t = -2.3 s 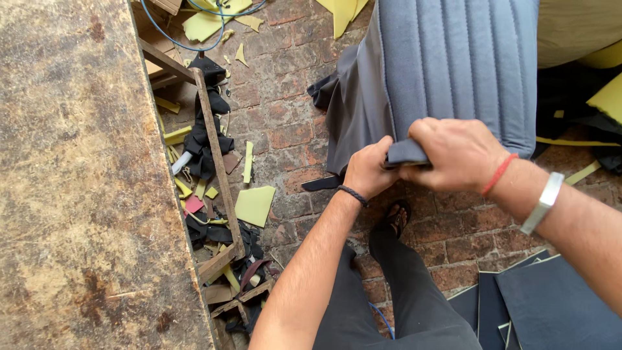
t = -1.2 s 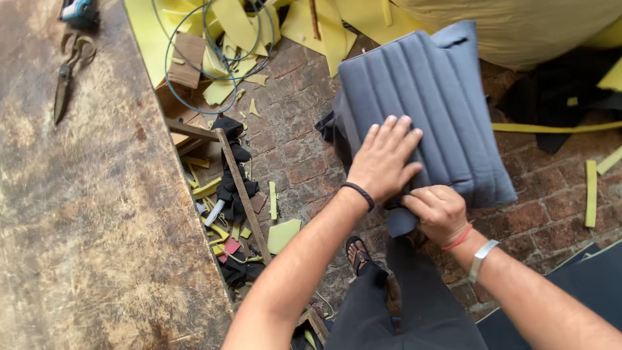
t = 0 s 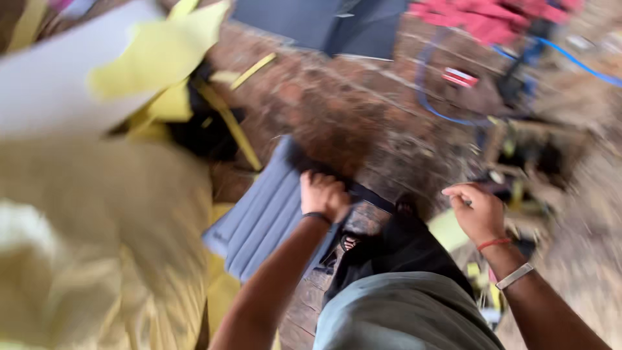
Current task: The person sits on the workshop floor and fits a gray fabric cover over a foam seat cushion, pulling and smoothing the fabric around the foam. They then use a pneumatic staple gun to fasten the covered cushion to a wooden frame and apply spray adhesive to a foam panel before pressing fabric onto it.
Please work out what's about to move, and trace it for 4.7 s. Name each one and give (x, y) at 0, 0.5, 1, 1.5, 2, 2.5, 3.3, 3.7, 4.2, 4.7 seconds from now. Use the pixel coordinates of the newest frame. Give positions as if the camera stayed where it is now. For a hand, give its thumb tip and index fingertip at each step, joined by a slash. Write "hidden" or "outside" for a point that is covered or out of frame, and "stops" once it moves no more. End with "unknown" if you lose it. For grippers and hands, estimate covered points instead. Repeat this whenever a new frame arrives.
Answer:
gray quilted fabric cover: (272, 214) (296, 243) (316, 244) (288, 239) (294, 231) (272, 208) (276, 207) (277, 206) (273, 212) (273, 206)
blue pneumatic staple gun: hidden hidden outside outside (434, 285) (378, 185) (294, 118) (285, 128) (281, 132) (331, 109)
left hand: (343, 193)/(339, 195) (322, 189)/(313, 191) (330, 184)/(316, 178) (339, 187)/(327, 181) (342, 193)/(345, 179) (326, 192)/(329, 180) (258, 198)/(234, 192) (245, 176)/(253, 186) (244, 178)/(247, 182) (271, 181)/(246, 175)
right hand: (453, 194)/(448, 190) outside outside outside (418, 278)/(424, 291) (370, 191)/(366, 198) (285, 131)/(294, 135) (283, 146)/(289, 144) (279, 148)/(284, 148) (325, 123)/(334, 123)

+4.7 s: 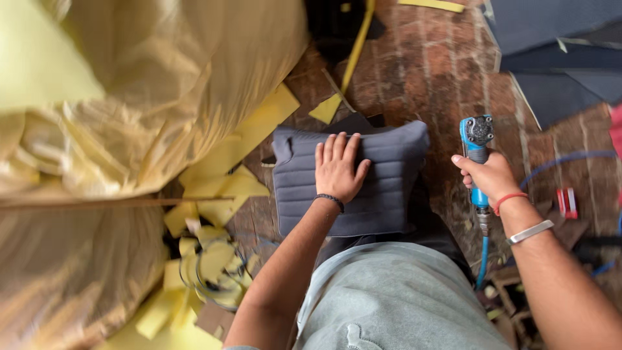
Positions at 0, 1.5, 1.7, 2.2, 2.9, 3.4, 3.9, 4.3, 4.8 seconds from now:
gray quilted fabric cover: (348, 180) (344, 172) (337, 147) (347, 132) (345, 150) (345, 167) (353, 175) stops
left hand: (368, 161)/(355, 132) (316, 165)/(284, 165) (308, 166)/(279, 164) (310, 157)/(285, 147) (315, 162)/(288, 151) (313, 153)/(301, 145) (319, 150)/(309, 145) (407, 155)/(380, 130) (411, 169)/(388, 132)
right hand: (456, 159)/(462, 166) (377, 127)/(372, 133) (357, 107)/(349, 116) (353, 85)/(347, 98) (350, 116)/(350, 133) (374, 100)/(366, 123) (391, 118)/(402, 120) (401, 113)/(409, 124) (409, 131)/(403, 137)

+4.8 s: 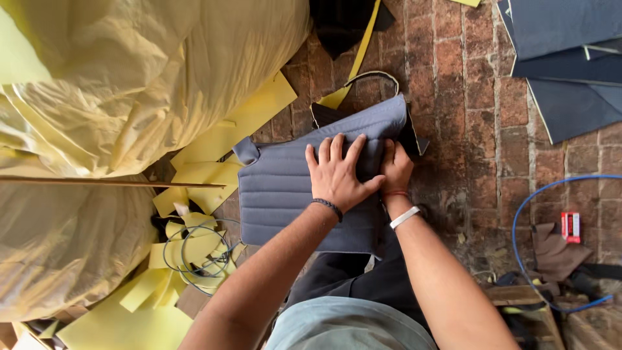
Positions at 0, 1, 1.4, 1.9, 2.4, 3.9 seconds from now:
gray quilted fabric cover: (316, 180) (316, 217) (326, 205) (320, 193) (317, 191) (307, 216)
foam-padded wooden frame: hidden (380, 231) (378, 211) (366, 187) (377, 175) hidden
blue pneumatic staple gun: hidden outside outside (403, 193) (401, 220) outside
left hand: (382, 178)/(361, 135) (374, 181)/(357, 151) (372, 163)/(360, 148) (360, 149)/(346, 137) (357, 147)/(346, 134) (361, 257)/(375, 245)
right hand: (388, 135)/(384, 141) outside outside (391, 197)/(392, 198) (393, 225)/(387, 223) outside

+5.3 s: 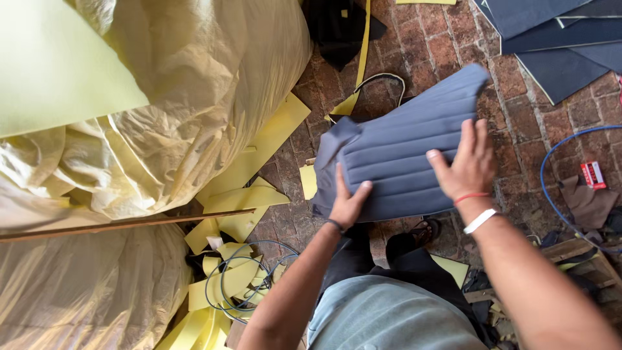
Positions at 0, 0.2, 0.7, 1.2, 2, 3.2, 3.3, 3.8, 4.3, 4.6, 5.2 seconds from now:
gray quilted fabric cover: (398, 156) (444, 148) (505, 161) (502, 191) (421, 249) (395, 300) (391, 280) (380, 244) (391, 225) (448, 270) outside
foam-padded wooden frame: (311, 180) (324, 165) (385, 142) (479, 128) hidden (511, 319) (504, 288) (478, 219) (516, 214) outside hidden
left hand: (368, 184)/(339, 164) (410, 168)/(388, 148) (415, 157)/(396, 142) (518, 184)/(485, 138) (453, 238)/(478, 211) (382, 330)/(401, 325) (373, 328)/(391, 321) (406, 196)/(406, 203) (395, 181)/(393, 186) (454, 220)/(482, 219) outside
right hand: (434, 154)/(471, 119) (500, 144)/(546, 116) (594, 161)/(614, 153) (555, 218)/(561, 230) outside outside/(398, 345) (401, 314)/(403, 300) (407, 249)/(404, 237) (421, 258)/(433, 252) (462, 332)/(474, 318) outside

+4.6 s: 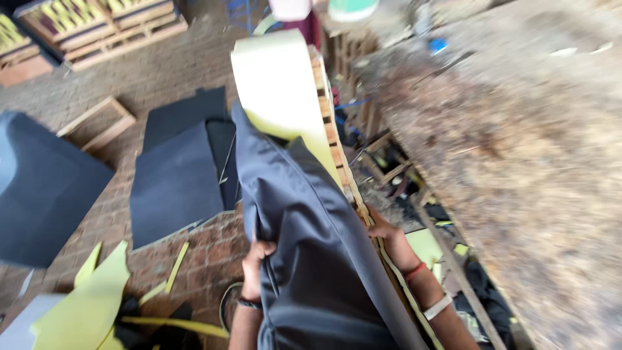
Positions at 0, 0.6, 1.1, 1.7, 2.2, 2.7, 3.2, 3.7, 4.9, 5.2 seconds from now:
gray quilted fabric cover: (316, 248) (486, 326) outside (581, 184) (554, 178) (558, 133) (558, 127) (543, 177) (462, 205) (468, 219)
foam-padded wooden frame: (287, 102) hidden hidden outside outside stops
left hand: (268, 247)/(272, 227) (460, 147)/(468, 156) outside (592, 108)/(611, 87) (602, 98)/(590, 58) (527, 24)/(535, 6) (605, 1)/outside (477, 160)/(513, 119) (383, 216)/(417, 178) (397, 190)/(402, 183)
right hand: (367, 234)/(356, 226) outside unknown

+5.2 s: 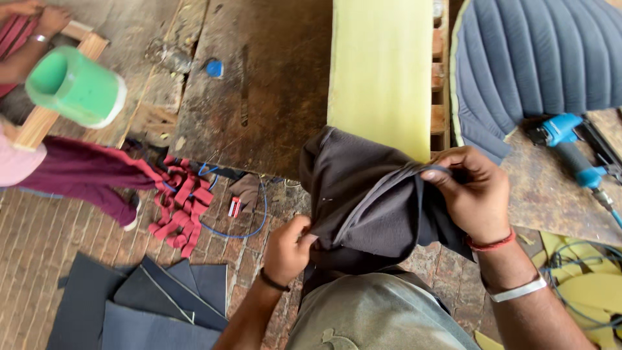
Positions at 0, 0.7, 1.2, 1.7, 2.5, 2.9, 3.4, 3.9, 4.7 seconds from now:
gray quilted fabric cover: (374, 204) (416, 195) (364, 185) (171, 197) stops
glue-crusted metal spray gun: (169, 55) (169, 55) (169, 55) (169, 55) (169, 55) (173, 57) (175, 46) outside outside
blue air hose: (243, 236) (243, 236) (243, 236) (243, 236) (123, 166) (121, 159) (127, 172) (100, 167) (202, 200)
left hand: (313, 232)/(311, 223) (331, 145)/(319, 122) (323, 116)/(319, 110) (243, 136)/(245, 133) (141, 84)/(146, 84) (149, 99)/(155, 100) (165, 123)/(171, 123) (172, 92)/(176, 96) (249, 156)/(256, 145)
right hand: (427, 170)/(439, 166) (443, 149)/(466, 120) (418, 104)/(433, 89) (252, 118)/(254, 91) (183, 80)/(190, 47) (184, 77)/(189, 49) (179, 61)/(193, 42) (103, 13)/outside (223, 71)/(242, 29)

